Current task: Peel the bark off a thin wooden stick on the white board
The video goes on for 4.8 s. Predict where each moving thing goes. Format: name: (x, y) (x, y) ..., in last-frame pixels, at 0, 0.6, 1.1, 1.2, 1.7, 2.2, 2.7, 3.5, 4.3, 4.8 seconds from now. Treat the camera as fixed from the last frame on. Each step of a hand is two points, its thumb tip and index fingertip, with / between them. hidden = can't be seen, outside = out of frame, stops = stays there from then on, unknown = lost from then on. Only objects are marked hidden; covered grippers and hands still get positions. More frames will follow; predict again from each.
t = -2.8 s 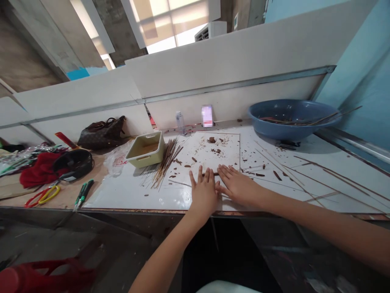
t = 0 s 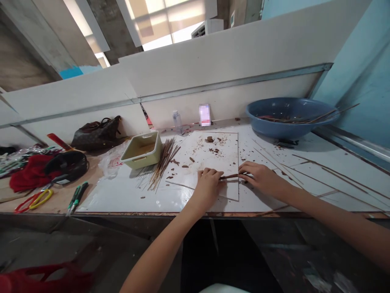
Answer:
thin wooden stick with brown bark: (225, 177) (224, 178) (221, 178) (220, 177) (221, 177) (218, 177) (216, 175) (220, 180) (221, 184) (229, 185)
left hand: (223, 181)/(224, 175) (223, 182)/(225, 181) (221, 180)/(223, 179) (221, 179)/(224, 178) (223, 180)/(224, 183) (216, 179)/(219, 178) (214, 178)/(218, 173) (218, 186)/(212, 183) (218, 187)/(211, 188) (227, 189)/(221, 187)
right hand: (239, 175)/(238, 178) (233, 179)/(227, 179) (233, 180)/(222, 179) (233, 180)/(222, 179) (231, 182)/(222, 181) (257, 170)/(248, 170) (274, 162)/(263, 150) (252, 177)/(251, 180) (256, 180)/(250, 184) (250, 185)/(249, 191)

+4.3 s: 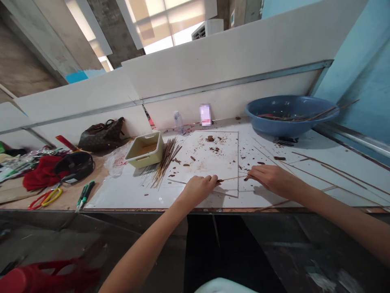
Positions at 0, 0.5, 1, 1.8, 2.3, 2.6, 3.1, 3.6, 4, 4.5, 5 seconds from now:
thin wooden stick with brown bark: (221, 181) (228, 181) (223, 177) (217, 174) (216, 175) (218, 176) (219, 176) (219, 176) (218, 176) (214, 176) (211, 177)
left hand: (218, 184)/(211, 185) (227, 186)/(221, 184) (218, 181)/(215, 179) (215, 177)/(213, 178) (217, 178)/(219, 175) (218, 177)/(220, 178) (218, 177)/(220, 178) (218, 178)/(219, 178) (213, 177)/(214, 177) (205, 177)/(207, 176) (203, 177)/(205, 177)
right hand: (255, 177)/(249, 180) (248, 182)/(248, 187) (248, 178)/(247, 179) (223, 175)/(221, 178) (221, 177)/(220, 178) (221, 177)/(222, 181) (224, 176)/(226, 182) (228, 175)/(229, 181) (225, 177)/(223, 176) (219, 177)/(219, 180) (215, 178)/(217, 182)

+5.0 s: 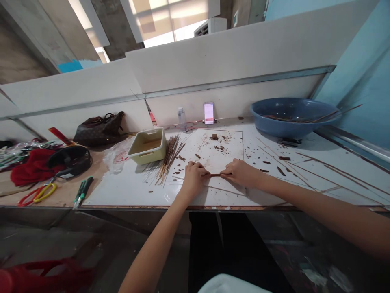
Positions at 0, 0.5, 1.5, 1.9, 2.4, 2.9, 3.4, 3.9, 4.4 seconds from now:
left hand: (209, 174)/(211, 175) (210, 175)/(210, 175) (198, 175)/(201, 177) (198, 175)/(201, 178) (198, 175)/(201, 177) (211, 180)/(212, 172) (225, 192)/(224, 175) (223, 191)/(222, 175) (221, 192)/(219, 176)
right hand: (222, 175)/(223, 179) (217, 176)/(220, 179) (211, 176)/(215, 181) (209, 176)/(213, 181) (208, 176)/(212, 181) (232, 174)/(226, 164) (219, 197)/(219, 173) (221, 199)/(221, 175) (222, 200)/(223, 176)

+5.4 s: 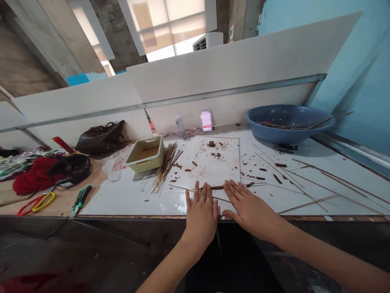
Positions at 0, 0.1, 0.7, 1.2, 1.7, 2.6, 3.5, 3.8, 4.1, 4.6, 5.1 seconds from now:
left hand: (214, 197)/(211, 183) (214, 192)/(210, 180) (216, 184)/(219, 186) (217, 185)/(219, 186) (220, 185)/(221, 187) (219, 184)/(221, 186) (211, 185)/(215, 185) (210, 185)/(213, 187) (206, 186)/(208, 187) stops
right hand: (221, 209)/(220, 182) (219, 202)/(219, 178) (220, 185)/(219, 187) (223, 184)/(223, 187) (225, 183)/(225, 189) (232, 181)/(232, 188) (232, 181)/(229, 182) (227, 183)/(228, 188) (223, 184)/(222, 186) (216, 185)/(218, 189) (212, 185)/(215, 191)

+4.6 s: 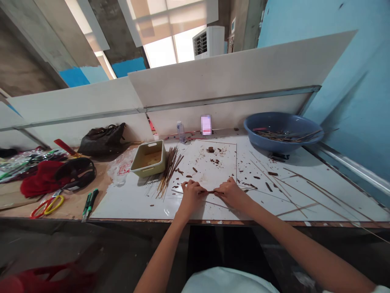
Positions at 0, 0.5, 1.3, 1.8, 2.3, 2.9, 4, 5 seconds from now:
left hand: (207, 193)/(208, 194) (205, 193)/(206, 192) (193, 194)/(194, 196) (194, 194)/(194, 196) (194, 195)/(196, 190) (217, 205)/(215, 188) (213, 194)/(209, 182) (213, 192)/(207, 180)
right hand: (215, 192)/(217, 196) (212, 192)/(214, 197) (208, 192)/(210, 197) (204, 193)/(206, 197) (208, 199)/(208, 188) (213, 209)/(214, 189) (213, 196)/(214, 180) (215, 196)/(216, 179)

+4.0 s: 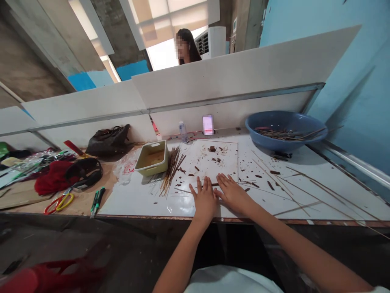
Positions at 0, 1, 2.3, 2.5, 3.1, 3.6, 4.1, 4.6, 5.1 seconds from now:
thin wooden stick with brown bark: (215, 185) (216, 185) (219, 191) stops
left hand: (214, 193)/(210, 181) (214, 190)/(209, 179) (220, 200)/(216, 186) (220, 196)/(214, 184) (217, 201)/(213, 186) (216, 202)/(212, 188) (215, 204)/(211, 189) (212, 201)/(209, 187) (212, 200)/(208, 186)
right hand: (214, 195)/(215, 180) (216, 195)/(217, 178) (219, 205)/(219, 185) (218, 202)/(220, 184) (220, 209)/(221, 188) (220, 208)/(222, 188) (222, 209)/(223, 188) stops

